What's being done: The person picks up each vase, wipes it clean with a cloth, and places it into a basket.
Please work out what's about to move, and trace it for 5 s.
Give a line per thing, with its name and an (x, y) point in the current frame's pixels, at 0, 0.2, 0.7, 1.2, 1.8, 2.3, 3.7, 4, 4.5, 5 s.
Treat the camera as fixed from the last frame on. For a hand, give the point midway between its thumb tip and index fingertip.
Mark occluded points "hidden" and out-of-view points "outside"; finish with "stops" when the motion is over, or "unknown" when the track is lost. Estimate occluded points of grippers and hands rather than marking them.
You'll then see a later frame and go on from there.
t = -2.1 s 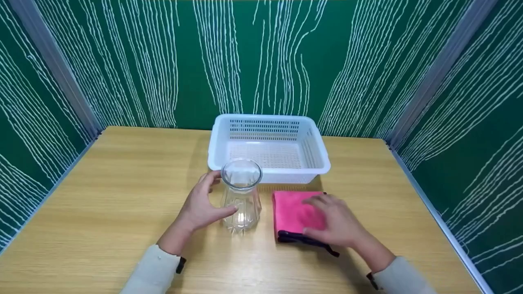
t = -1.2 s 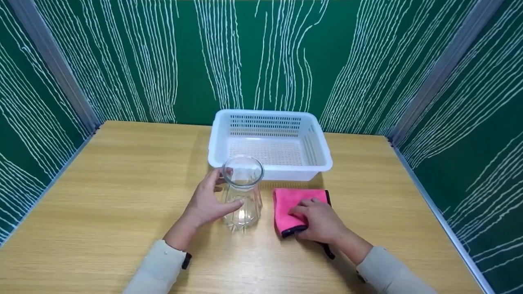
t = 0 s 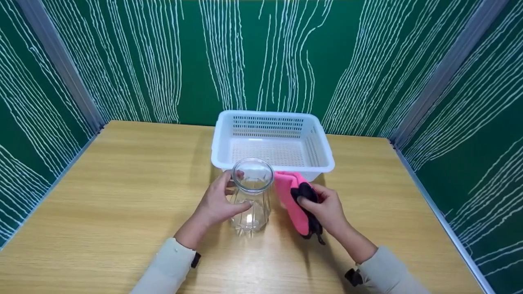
pink cloth with black trim: (297, 203) (294, 201) (286, 194) (283, 197) (270, 200) (271, 209) (272, 210) (272, 206) (275, 214) (281, 229)
left hand: (259, 185) (259, 186) (263, 188) (264, 190) (263, 190) (263, 190) (263, 189) (263, 191) stops
right hand: (310, 194) (309, 193) (298, 196) (296, 189) (280, 189) (277, 203) (280, 200) (280, 193) (280, 202) (283, 214)

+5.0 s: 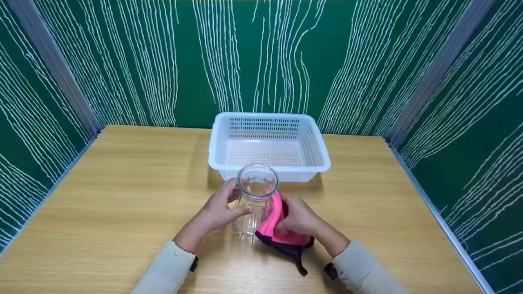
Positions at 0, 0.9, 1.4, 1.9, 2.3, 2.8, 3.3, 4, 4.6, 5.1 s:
pink cloth with black trim: (279, 229) (273, 207) (272, 206) (278, 221) (280, 225) (277, 216) (276, 206) (284, 229) (276, 208) (279, 216)
right hand: (281, 214) (280, 191) (279, 190) (280, 207) (282, 212) (285, 201) (284, 195) (287, 215) (282, 194) (286, 202)

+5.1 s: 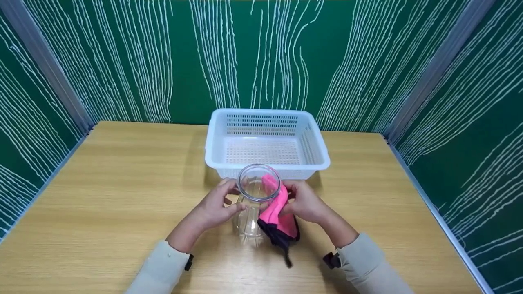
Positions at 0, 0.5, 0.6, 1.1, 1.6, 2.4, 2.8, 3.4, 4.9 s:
pink cloth with black trim: (278, 216) (282, 225) (281, 225) (279, 216) (275, 209) (279, 225) (275, 226) (274, 218) (277, 223)
right hand: (284, 201) (284, 211) (284, 212) (285, 201) (280, 194) (280, 209) (278, 211) (278, 204) (281, 210)

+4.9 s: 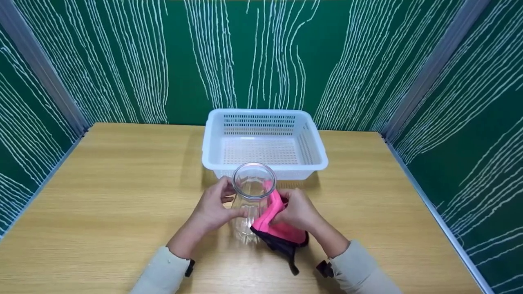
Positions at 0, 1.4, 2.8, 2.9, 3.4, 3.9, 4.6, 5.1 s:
pink cloth with black trim: (276, 224) (269, 208) (277, 225) (277, 225) (273, 212) (273, 208) (280, 224) (280, 217)
right hand: (280, 211) (277, 194) (278, 212) (278, 211) (279, 198) (280, 194) (281, 212) (285, 205)

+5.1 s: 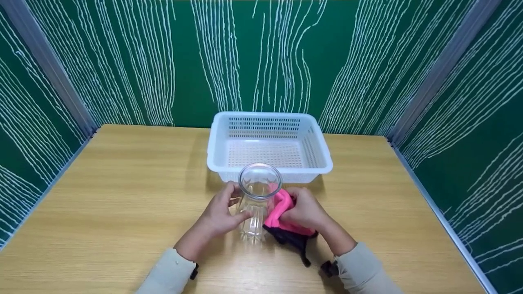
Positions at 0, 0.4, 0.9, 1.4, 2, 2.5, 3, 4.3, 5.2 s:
pink cloth with black trim: (284, 220) (279, 206) (279, 207) (283, 223) (286, 232) (278, 215) (278, 209) (284, 225) (279, 210)
right hand: (290, 209) (287, 193) (287, 196) (290, 213) (287, 218) (285, 201) (286, 196) (290, 213) (285, 195)

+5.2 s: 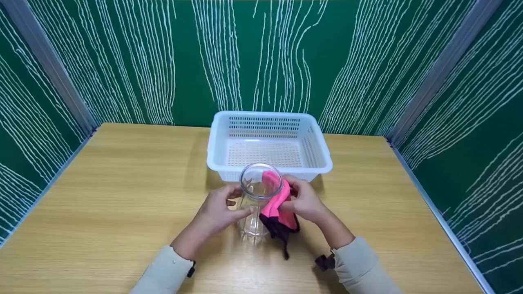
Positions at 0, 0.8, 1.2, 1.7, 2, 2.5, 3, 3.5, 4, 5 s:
pink cloth with black trim: (278, 209) (278, 216) (285, 230) (281, 223) (278, 210) (280, 222) (285, 233) (283, 217) (278, 207) (276, 212)
right hand: (285, 195) (285, 205) (289, 219) (285, 210) (284, 196) (282, 206) (286, 217) (292, 204) (288, 197) (283, 200)

